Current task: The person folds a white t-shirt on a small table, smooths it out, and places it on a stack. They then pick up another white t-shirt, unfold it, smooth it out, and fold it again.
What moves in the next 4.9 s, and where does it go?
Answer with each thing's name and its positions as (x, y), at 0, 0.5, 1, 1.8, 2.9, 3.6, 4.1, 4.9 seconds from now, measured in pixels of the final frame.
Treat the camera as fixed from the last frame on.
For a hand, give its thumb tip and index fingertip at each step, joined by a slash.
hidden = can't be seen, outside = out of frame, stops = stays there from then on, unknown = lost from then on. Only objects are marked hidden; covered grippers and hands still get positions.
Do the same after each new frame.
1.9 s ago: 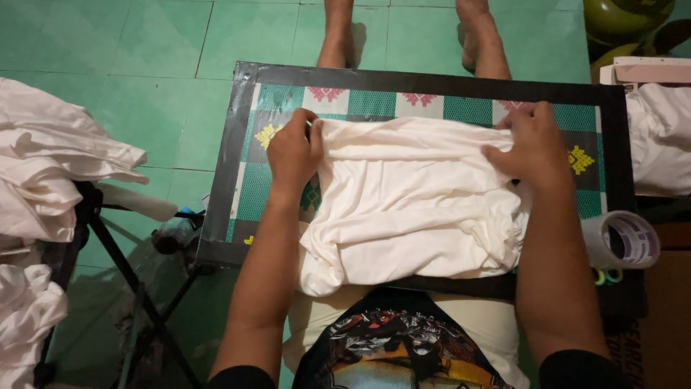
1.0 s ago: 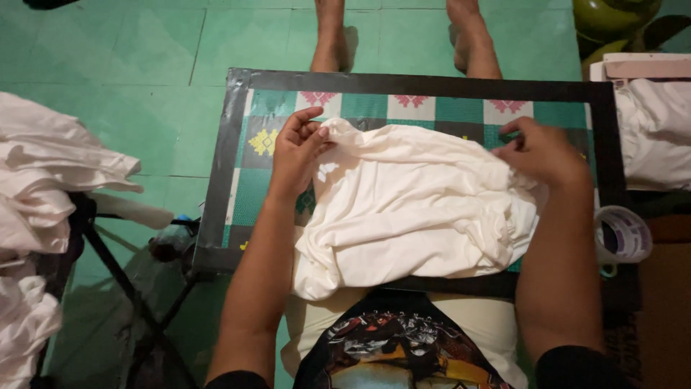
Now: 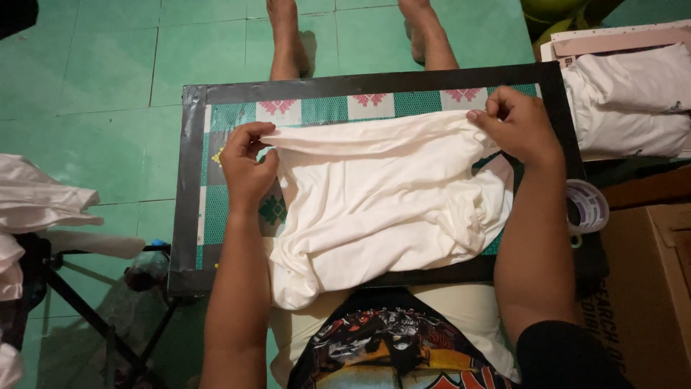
white t-shirt with Noken Clothing print: (383, 200) (383, 202) (382, 191) (385, 194) (385, 208) (385, 204) (379, 222) (375, 227)
left hand: (269, 151)/(271, 130) (241, 134)/(241, 128) (266, 132)/(229, 103) (329, 265)/(323, 262) (263, 104)/(265, 93) (279, 188)/(264, 192) (262, 155)/(241, 153) (260, 135)/(260, 134)
right hand: (477, 122)/(490, 121) (477, 142)/(481, 135) (470, 107)/(507, 73) (469, 256)/(461, 243) (464, 102)/(481, 80) (421, 199)/(434, 200) (424, 145)/(425, 135) (297, 149)/(295, 133)

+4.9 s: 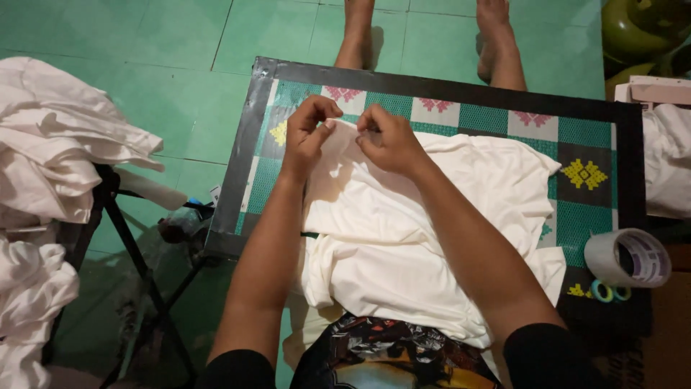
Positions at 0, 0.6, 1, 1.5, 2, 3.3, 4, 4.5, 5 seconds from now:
white t-shirt with Noken Clothing print: (421, 232) (418, 230) (410, 224) (419, 229) (421, 230) (424, 224) stops
left hand: (331, 118)/(330, 117) (299, 106)/(298, 105) (295, 111)/(295, 107) (308, 117)/(314, 118) (314, 118)/(311, 112) (311, 108)/(305, 88) (469, 199)/(471, 184) (523, 160)/(523, 150) (517, 153)/(521, 146)
right hand: (358, 139)/(360, 123) (383, 129)/(379, 132) (447, 136)/(443, 132) (516, 139)/(536, 161) (545, 149)/(571, 165) (561, 144)/(563, 155) (556, 163)/(539, 157) (543, 150)/(537, 143) (549, 154)/(547, 137)

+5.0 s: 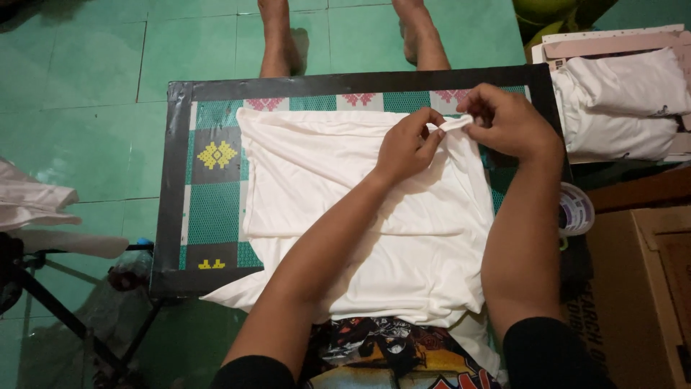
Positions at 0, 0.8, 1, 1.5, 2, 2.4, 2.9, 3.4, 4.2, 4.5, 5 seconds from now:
left hand: (440, 132)/(442, 125) (433, 125)/(438, 118) (431, 133)/(425, 118) (397, 106)/(377, 109) (267, 120)/(263, 109) (250, 118)/(245, 113) (238, 103)/(234, 105) (257, 121)/(230, 113) (255, 145)/(233, 131) (262, 182)/(239, 177) (264, 214)/(245, 217)
right hand: (468, 128)/(463, 112) (479, 108)/(486, 119) (492, 102)/(498, 115) (500, 103)/(504, 116) (468, 113)/(487, 123) (483, 105)/(498, 125) (491, 101)/(501, 105) (461, 112)/(489, 95) (429, 104)/(437, 85) (354, 113)/(349, 98) (250, 106)/(252, 93)

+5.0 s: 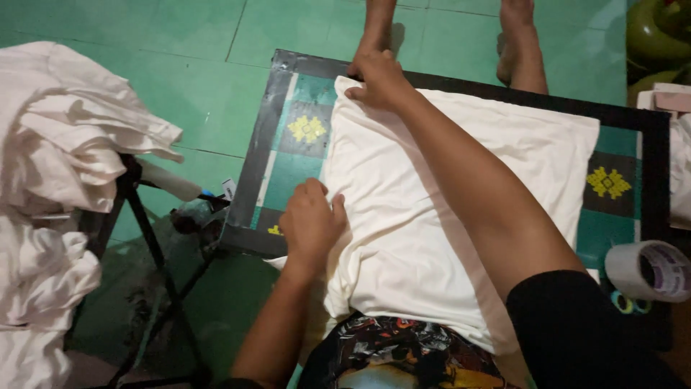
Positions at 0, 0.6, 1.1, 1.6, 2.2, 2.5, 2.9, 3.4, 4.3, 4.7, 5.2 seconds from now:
left hand: (339, 198)/(322, 196) (329, 201)/(318, 205) (306, 204)/(293, 197) (346, 206)/(332, 183) (410, 239)/(403, 238) (379, 233)/(373, 214) (351, 229)/(352, 229) (350, 202)/(342, 187) (314, 170)/(301, 170) (354, 83)/(355, 76) (346, 98)/(351, 86)
right hand: (347, 90)/(352, 78) (339, 78)/(338, 59) (348, 68)/(339, 69) (518, 108)/(522, 110) (584, 113)/(587, 109) (546, 119)/(543, 101) (459, 112)/(462, 96) (445, 112)/(450, 100) (419, 81)/(426, 69) (547, 107)/(551, 95) (557, 136)/(571, 132)

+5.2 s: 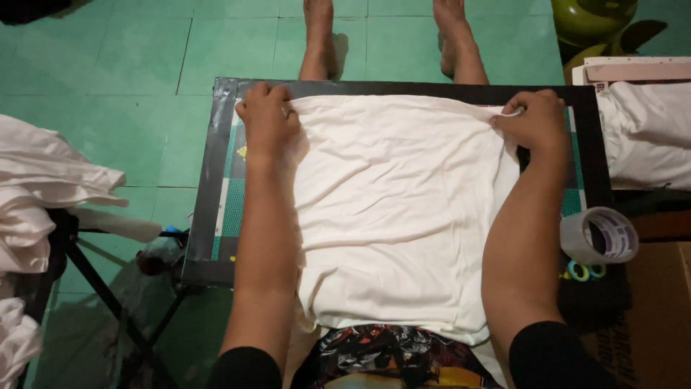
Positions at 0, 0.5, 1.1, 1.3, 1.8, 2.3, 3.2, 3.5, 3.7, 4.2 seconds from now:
white t-shirt with Noken Clothing print: (394, 216) (394, 209) (385, 205) (387, 206) (391, 209) (399, 209) (401, 211) (398, 207) (397, 206) (401, 201)
left hand: (289, 114)/(291, 103) (280, 101)/(274, 103) (258, 83)/(261, 85) (261, 85)/(263, 81) (290, 110)/(262, 102) (279, 153)/(266, 156) (353, 286)/(349, 271) (336, 320)/(352, 299) (322, 319)/(331, 313) (310, 230)/(310, 225)
right hand: (495, 121)/(507, 115) (530, 96)/(524, 99) (524, 92)/(529, 98) (527, 87)/(527, 82) (517, 96)/(536, 86) (537, 104)/(541, 90) (465, 236)/(461, 211) (487, 348)/(455, 304) (482, 331)/(456, 307) (521, 248)/(501, 228)

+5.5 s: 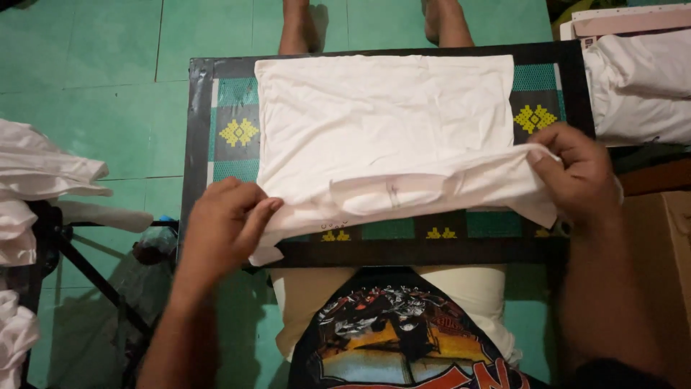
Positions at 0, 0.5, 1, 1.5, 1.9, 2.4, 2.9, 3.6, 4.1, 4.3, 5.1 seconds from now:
white t-shirt with Noken Clothing print: (389, 149) (386, 144) (388, 141) (389, 146) (385, 139) (383, 136) (385, 156) stops
left hand: (275, 202)/(261, 215) (270, 86)/(251, 93) (261, 114)/(247, 128) (261, 119)/(246, 135) (260, 68)/(249, 56) (271, 211)/(253, 198) (262, 232)/(256, 218) (302, 111)/(294, 92) (312, 82)/(312, 86) (312, 77)/(309, 68) (306, 72)/(286, 78)
right hand: (535, 154)/(532, 156) (513, 64)/(520, 65) (489, 113)/(506, 97) (505, 93)/(504, 95) (493, 65)/(508, 37) (497, 206)/(483, 190) (512, 230)/(512, 224) (467, 85)/(469, 65) (452, 81)/(451, 82) (447, 80)/(450, 74) (470, 62)/(471, 58)

